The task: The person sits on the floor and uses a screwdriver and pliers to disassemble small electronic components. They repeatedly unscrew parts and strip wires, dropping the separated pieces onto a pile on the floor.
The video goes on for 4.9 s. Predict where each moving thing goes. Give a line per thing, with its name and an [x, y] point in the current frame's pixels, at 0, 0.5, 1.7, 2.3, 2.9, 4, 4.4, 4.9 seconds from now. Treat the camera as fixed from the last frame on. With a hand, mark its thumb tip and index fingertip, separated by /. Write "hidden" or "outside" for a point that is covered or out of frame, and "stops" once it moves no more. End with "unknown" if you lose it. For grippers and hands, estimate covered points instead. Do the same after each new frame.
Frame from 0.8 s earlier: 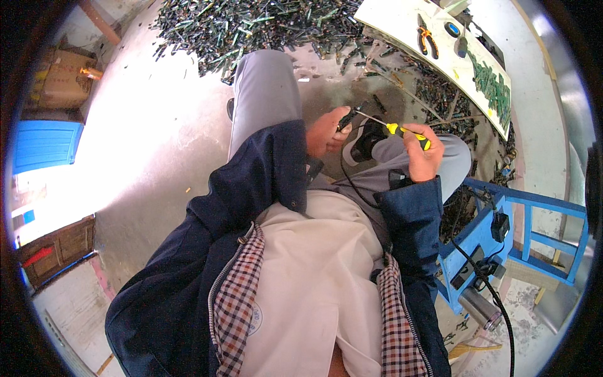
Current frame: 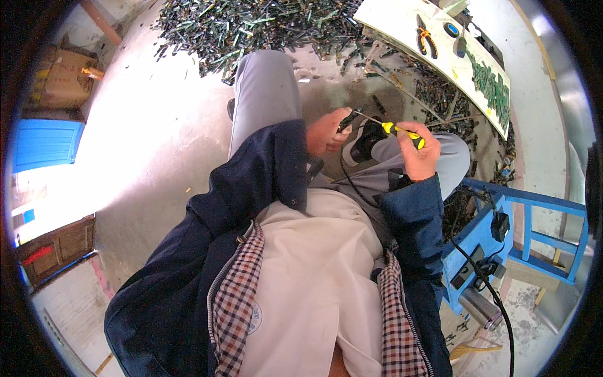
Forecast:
yellow and black screwdriver: [391, 128] [394, 126] [402, 124] [387, 127] [389, 123] [399, 133] [403, 131] [396, 132]
small black electronic component: [348, 120] [352, 125] [349, 123] [348, 123] [348, 132] [355, 137] [354, 134] [350, 128]
left hand: [348, 109]/[341, 132] [353, 117]/[343, 137] [350, 112]/[340, 134] [349, 114]/[343, 134] [348, 126]/[345, 138] [356, 137]/[347, 145] [357, 124]/[346, 144] [354, 118]/[343, 138]
right hand: [401, 134]/[399, 127] [406, 126]/[404, 123] [415, 127]/[412, 123] [398, 130]/[397, 124] [395, 118]/[392, 121] [412, 122]/[407, 126] [416, 121]/[413, 125] [408, 127]/[407, 129]

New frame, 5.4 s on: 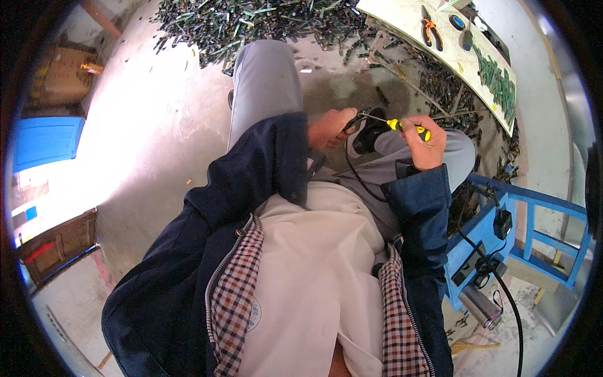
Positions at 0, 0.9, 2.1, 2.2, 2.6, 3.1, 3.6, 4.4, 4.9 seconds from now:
small black electronic component: [353, 121] [359, 143] [358, 130] [358, 127] [357, 123] [360, 128] [363, 145] [352, 110] [351, 107]
left hand: [356, 110]/[347, 131] [360, 139]/[347, 151] [360, 124]/[348, 136] [360, 121]/[350, 136] [359, 113]/[352, 134] [362, 122]/[349, 141] [361, 137]/[346, 151] [352, 100]/[347, 120] [350, 97]/[347, 121]
right hand: [406, 123]/[406, 124] [408, 112]/[406, 118] [411, 124]/[411, 126] [415, 122]/[415, 124] [414, 124]/[415, 125] [407, 123]/[409, 126] [407, 118]/[409, 123] [420, 122]/[416, 125] [406, 123]/[406, 124]

